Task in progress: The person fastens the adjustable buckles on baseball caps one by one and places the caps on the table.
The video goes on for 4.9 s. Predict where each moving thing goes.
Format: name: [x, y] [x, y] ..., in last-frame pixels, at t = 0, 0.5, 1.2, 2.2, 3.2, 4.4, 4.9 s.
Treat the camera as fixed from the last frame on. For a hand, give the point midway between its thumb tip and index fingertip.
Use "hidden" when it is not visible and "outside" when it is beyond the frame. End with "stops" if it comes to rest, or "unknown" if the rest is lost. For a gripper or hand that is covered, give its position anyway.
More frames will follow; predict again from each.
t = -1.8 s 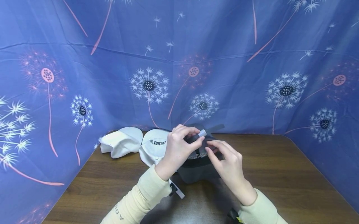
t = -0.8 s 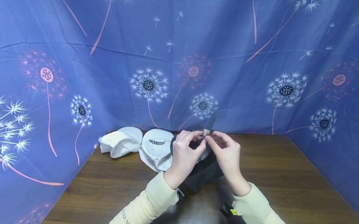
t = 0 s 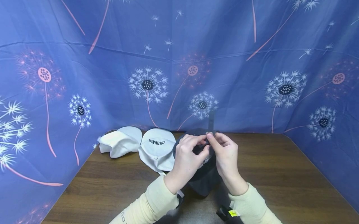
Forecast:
black baseball cap: [205, 169] [204, 169] [206, 167] [204, 159] [201, 148] [198, 132] [201, 143]
left hand: [211, 142] [210, 143] [199, 143] [189, 150] [192, 142] [186, 117] [194, 120]
right hand: [212, 135] [213, 136] [219, 136] [221, 132] [224, 137] [238, 139] [231, 129]

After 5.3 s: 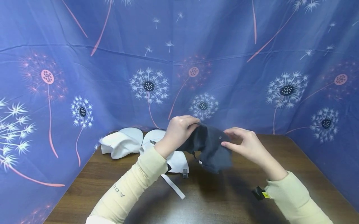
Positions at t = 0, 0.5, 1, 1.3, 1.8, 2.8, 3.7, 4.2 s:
black baseball cap: [208, 147] [219, 144] [233, 147] [242, 150] [247, 153] stops
left hand: [203, 123] [215, 128] [228, 133] [236, 138] [241, 146] [244, 153] [231, 148] [217, 145]
right hand: [227, 140] [239, 137] [250, 138] [260, 141] [263, 148] [270, 153] [262, 147] [236, 145]

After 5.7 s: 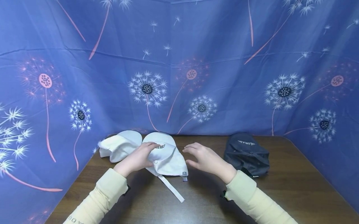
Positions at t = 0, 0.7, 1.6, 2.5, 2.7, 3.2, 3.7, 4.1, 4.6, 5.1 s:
white baseball cap with black lettering: [165, 156] [164, 155] [163, 155] [168, 152] [169, 151] [171, 148] [174, 151] [185, 155] [189, 156] [188, 155]
left hand: [158, 156] [157, 162] [157, 155] [164, 141] [165, 139] [167, 135] [170, 137] [177, 140] [181, 142] [182, 132]
right hand: [188, 157] [180, 170] [184, 168] [195, 159] [196, 158] [201, 153] [208, 147] [216, 139] stops

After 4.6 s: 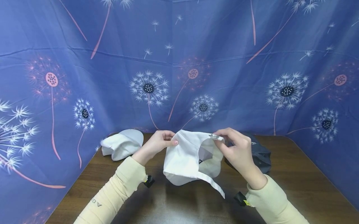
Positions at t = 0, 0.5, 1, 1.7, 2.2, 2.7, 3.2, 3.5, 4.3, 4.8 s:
white baseball cap with black lettering: [190, 157] [189, 157] [188, 160] [188, 159] [188, 160] [189, 161] [190, 161] [192, 161] [196, 164] [198, 166]
left hand: [182, 142] [183, 131] [198, 136] [201, 135] [201, 136] [201, 136] [202, 136] [203, 136] [205, 141] [203, 140]
right hand: [218, 137] [216, 137] [215, 139] [212, 139] [209, 139] [214, 139] [212, 146] [218, 141] stops

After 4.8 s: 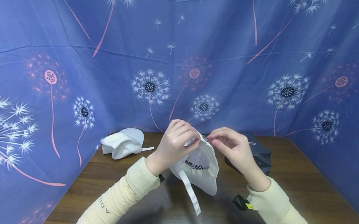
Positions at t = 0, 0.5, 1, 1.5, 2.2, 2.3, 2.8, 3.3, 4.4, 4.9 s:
left hand: [202, 138] [203, 139] [203, 140] [203, 141] [204, 141] [203, 141] [189, 154] [183, 171] [192, 193] [190, 190]

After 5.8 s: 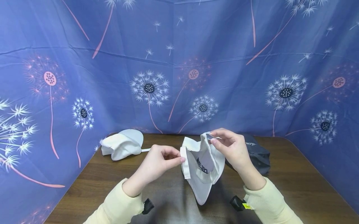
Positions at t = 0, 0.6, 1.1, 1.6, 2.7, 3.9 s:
white baseball cap with black lettering: [203, 166] [199, 164] [195, 162] [189, 163] [193, 163] [196, 164]
left hand: [187, 162] [189, 137] [187, 123] [189, 118] [190, 123] [200, 135]

